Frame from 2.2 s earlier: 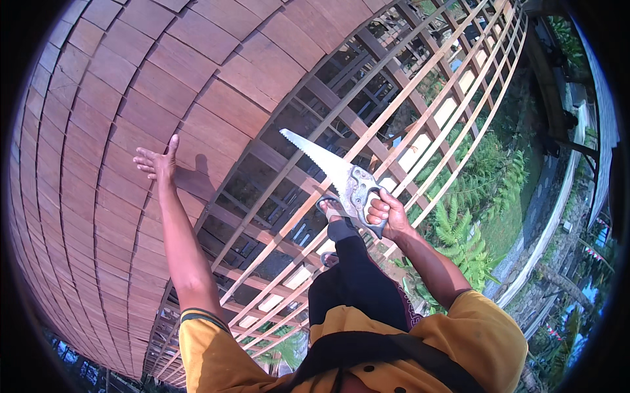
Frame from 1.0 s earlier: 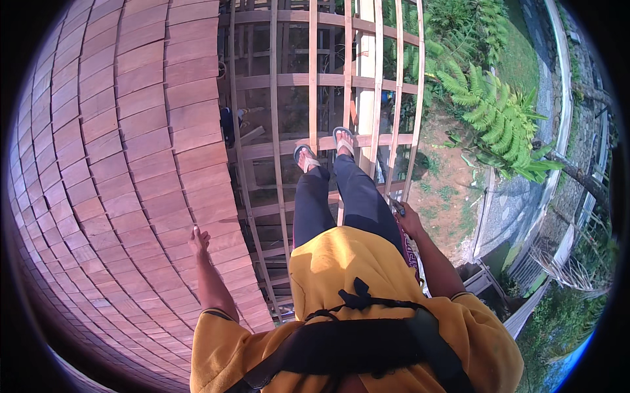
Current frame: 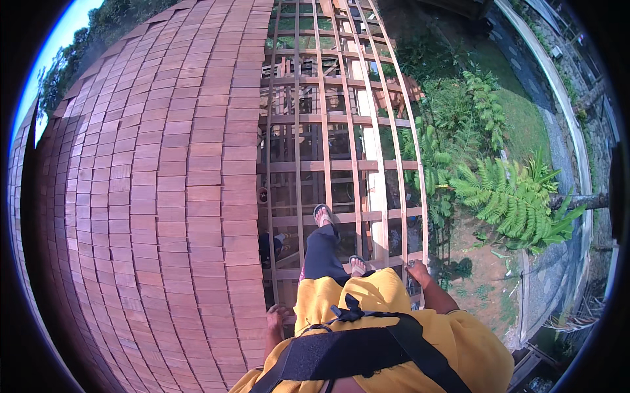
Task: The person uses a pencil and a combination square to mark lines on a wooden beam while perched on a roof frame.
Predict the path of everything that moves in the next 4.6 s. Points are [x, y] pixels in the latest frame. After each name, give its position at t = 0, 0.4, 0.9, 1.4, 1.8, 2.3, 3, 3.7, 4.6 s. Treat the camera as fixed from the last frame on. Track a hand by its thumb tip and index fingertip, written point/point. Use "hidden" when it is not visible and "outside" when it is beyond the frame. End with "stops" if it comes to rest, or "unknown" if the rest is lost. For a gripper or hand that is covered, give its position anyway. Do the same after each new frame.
hand saw: [408, 264] [375, 191] [399, 171] [397, 145] [379, 81] [375, 72] [378, 32] [359, 7] hidden
left hand: [280, 311]/[281, 306] [269, 254]/[269, 250] [238, 168]/[243, 166] [260, 122]/[260, 126] [275, 140]/[277, 146] [254, 13]/[254, 18] [266, 43]/[264, 53] [275, 5]/[275, 14] [363, 8]/[361, 14]
right hand: [401, 266]/[409, 263] [375, 199]/[380, 191] [389, 174]/[398, 172] [393, 144]/[398, 148] [381, 83]/[386, 85] [370, 71]/[378, 72] [375, 31]/[379, 34] [357, 7]/[361, 9] [336, 56]/[333, 61]

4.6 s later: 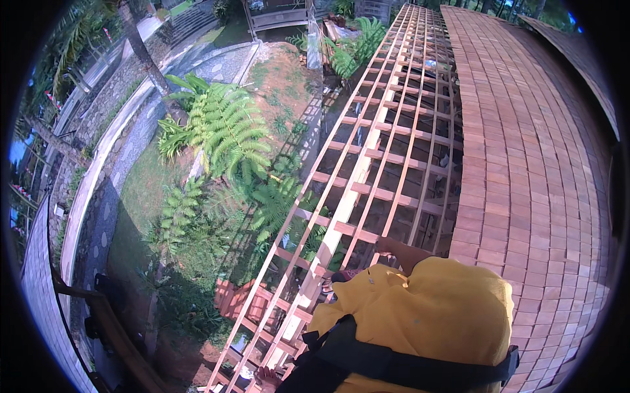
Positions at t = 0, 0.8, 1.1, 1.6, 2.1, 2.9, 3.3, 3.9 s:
hand saw: hidden [273, 333] [345, 384] [433, 317] [408, 357] outside [364, 379] [388, 371]
left hand: [281, 324]/[287, 324] [305, 361]/[308, 341] [348, 374]/[335, 364] [424, 328]/[416, 322] [416, 363]/[407, 360] outside [363, 382]/[356, 374] [401, 376]/[389, 372]
right hand: [374, 253]/[379, 251] [300, 328]/[276, 330] [358, 353]/[344, 369] [310, 273]/[311, 266] [327, 276]/[339, 268] [346, 268]/[359, 269] [300, 277]/[300, 274] outside

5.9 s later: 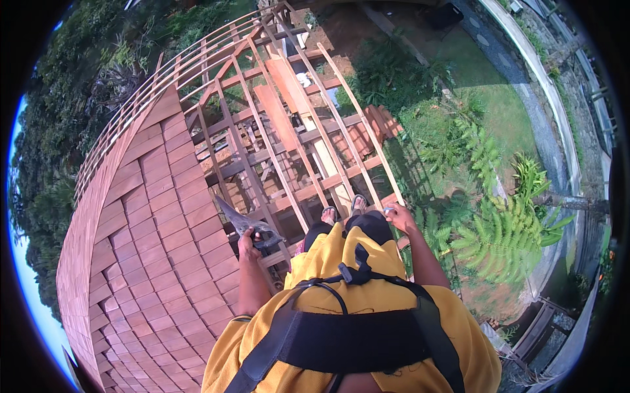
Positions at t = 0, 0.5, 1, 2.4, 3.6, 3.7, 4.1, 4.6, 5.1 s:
hand saw: [246, 226] [249, 199] [253, 172] [230, 74] [207, 56] [210, 60] [209, 60] [206, 57] [215, 36]
left hand: [252, 228]/[252, 229] [289, 240]/[286, 245] [267, 184]/[270, 188] [244, 79]/[246, 83] [219, 57]/[219, 61] [220, 63]/[219, 66] [217, 58]/[219, 61] [221, 51]/[221, 53] [227, 29]/[227, 32]
right hand: [386, 213]/[386, 206] [375, 169]/[376, 166] [343, 99]/[343, 97] outside outside outside outside outside outside

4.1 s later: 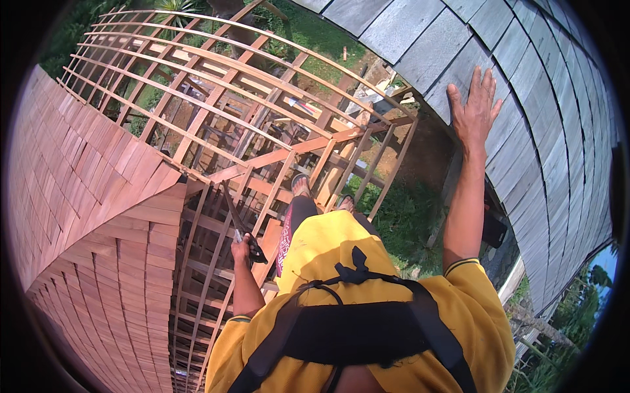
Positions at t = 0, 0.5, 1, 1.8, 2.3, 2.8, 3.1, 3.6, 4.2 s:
hand saw: [239, 224] [242, 210] [277, 191] [252, 178] [235, 179] [235, 173] stops
left hand: [249, 233]/[249, 235] [262, 222]/[260, 223] [298, 199]/[295, 199] [263, 182]/[261, 184] [236, 181]/[238, 185] [233, 174]/[232, 186] [236, 176]/[232, 189] [305, 193]/[311, 194] [297, 183]/[298, 187]
right hand: [451, 87]/[480, 70] [447, 96]/[478, 71] [426, 127]/[445, 74] [372, 164]/[360, 140] [334, 122]/[327, 112] [331, 117]/[323, 105] [333, 119]/[325, 108] [324, 121]/[314, 111] [326, 123]/[319, 116]

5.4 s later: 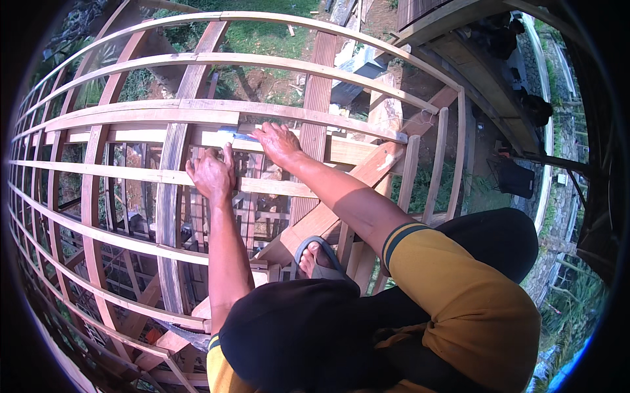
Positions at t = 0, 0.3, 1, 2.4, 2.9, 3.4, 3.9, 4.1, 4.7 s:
metal protractor square: [234, 134] [234, 134] [234, 134] [352, 13] [365, 16] [364, 16] [362, 16] [378, 10] outside
red pencil: hidden hidden hidden [367, 25] [371, 35] [371, 35] [368, 35] [388, 27] outside
left hand: [230, 144]/[216, 153] [230, 144]/[216, 152] [233, 145]/[221, 153] [212, 153]/[209, 155] [289, 25]/[268, 25] [321, 23]/[304, 17] [334, 23]/[316, 34] [326, 26]/[311, 37] [331, 31]/[317, 39]
right hand: [262, 139]/[260, 135] [264, 142]/[265, 136] [264, 138]/[265, 133] [363, 28]/[358, 30] [370, 35]/[369, 37] [367, 33]/[366, 37] [368, 32]/[365, 34] [385, 28]/[381, 29] outside

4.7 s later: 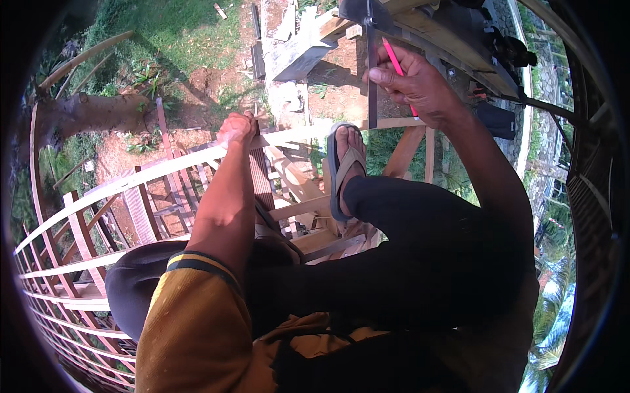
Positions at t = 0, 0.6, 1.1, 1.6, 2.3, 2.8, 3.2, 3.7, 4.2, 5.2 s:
metal protractor square: [370, 34] [283, 93] [262, 117] [257, 112] [262, 111] [267, 129] [255, 143] [252, 147] [238, 160] [243, 149]
red pencil: [397, 67] [322, 142] [274, 102] [265, 103] [274, 108] [267, 135] [257, 137] [257, 141] [240, 147] [244, 137]
left hand: [250, 110]/[237, 123] [247, 86]/[246, 93] [257, 96]/[258, 100] [256, 95]/[249, 101] [253, 120]/[254, 112] [257, 133]/[252, 133] [263, 144]/[259, 136] [257, 145]/[257, 137] [254, 148]/[255, 140] [253, 150]/[253, 140]
right hand: [370, 72]/[363, 67] [302, 120]/[295, 120] [271, 114]/[272, 116] [263, 116]/[255, 114] [267, 111]/[258, 112] [269, 143]/[263, 140] [259, 147]/[250, 147] [258, 150]/[248, 149] [243, 160]/[236, 158] [248, 146]/[240, 143]

